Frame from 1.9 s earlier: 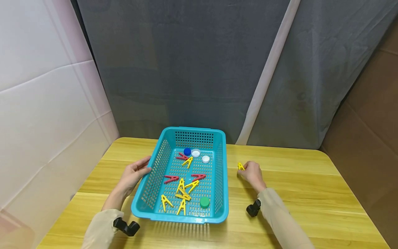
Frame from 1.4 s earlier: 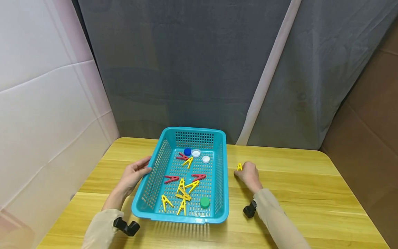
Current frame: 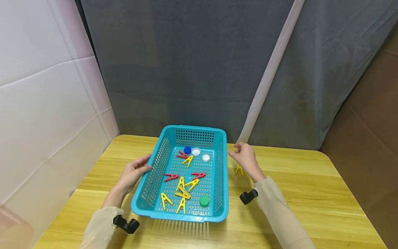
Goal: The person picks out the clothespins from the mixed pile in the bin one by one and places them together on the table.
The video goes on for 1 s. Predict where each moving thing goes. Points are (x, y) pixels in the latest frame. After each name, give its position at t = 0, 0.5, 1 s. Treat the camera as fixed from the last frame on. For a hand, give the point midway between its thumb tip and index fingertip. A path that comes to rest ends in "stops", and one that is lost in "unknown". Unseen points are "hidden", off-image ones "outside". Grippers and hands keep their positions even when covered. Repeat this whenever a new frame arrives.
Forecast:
right hand: (222, 149) (207, 145) (196, 144)

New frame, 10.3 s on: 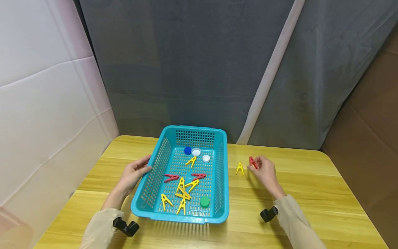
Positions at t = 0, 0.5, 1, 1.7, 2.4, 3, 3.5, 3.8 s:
red clothespin: (252, 163) (252, 166) (250, 168) (250, 167) (248, 170) stops
right hand: (242, 165) (241, 169) (239, 170) (241, 168) (233, 152) (218, 142) (203, 141) (193, 142)

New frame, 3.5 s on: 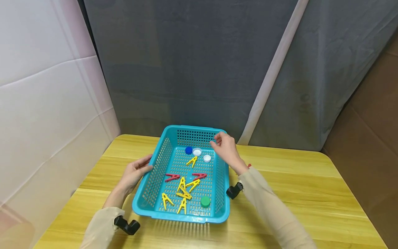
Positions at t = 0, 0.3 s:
right hand: (204, 141) (194, 141)

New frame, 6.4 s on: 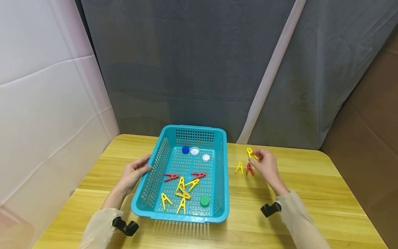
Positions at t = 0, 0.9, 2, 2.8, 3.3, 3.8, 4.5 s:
yellow clothespin: (251, 154) (261, 167) stops
right hand: (242, 156) (251, 169) (251, 166) (233, 152) (219, 146) (201, 145) (183, 149)

